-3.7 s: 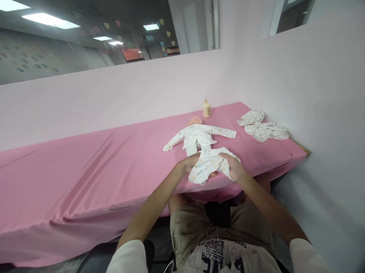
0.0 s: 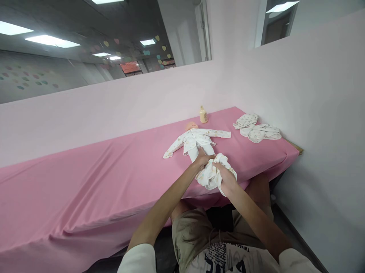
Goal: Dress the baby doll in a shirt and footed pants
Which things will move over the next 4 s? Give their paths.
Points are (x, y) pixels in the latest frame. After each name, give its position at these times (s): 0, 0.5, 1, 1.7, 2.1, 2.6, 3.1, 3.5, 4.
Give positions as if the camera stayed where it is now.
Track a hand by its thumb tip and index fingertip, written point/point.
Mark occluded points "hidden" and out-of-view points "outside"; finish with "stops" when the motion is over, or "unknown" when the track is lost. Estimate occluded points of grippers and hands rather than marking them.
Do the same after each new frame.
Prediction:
white patterned baby pants: (215, 173) (218, 170) (218, 171) (211, 167) stops

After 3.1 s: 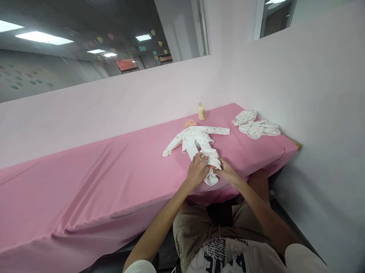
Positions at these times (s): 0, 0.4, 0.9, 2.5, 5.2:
white patterned baby pants: (211, 165) (211, 164) (210, 165) (208, 163) (203, 163)
left hand: (206, 167)/(208, 160) (207, 162)/(212, 155) (211, 154)/(209, 160) (205, 163)/(202, 152) (182, 131)/(187, 133)

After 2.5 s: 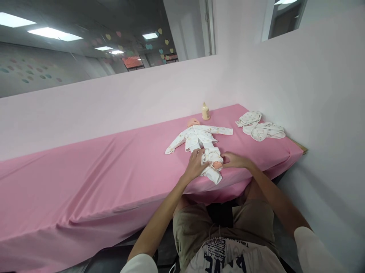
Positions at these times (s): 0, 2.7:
left hand: (208, 162)/(205, 151) (185, 130)/(190, 132)

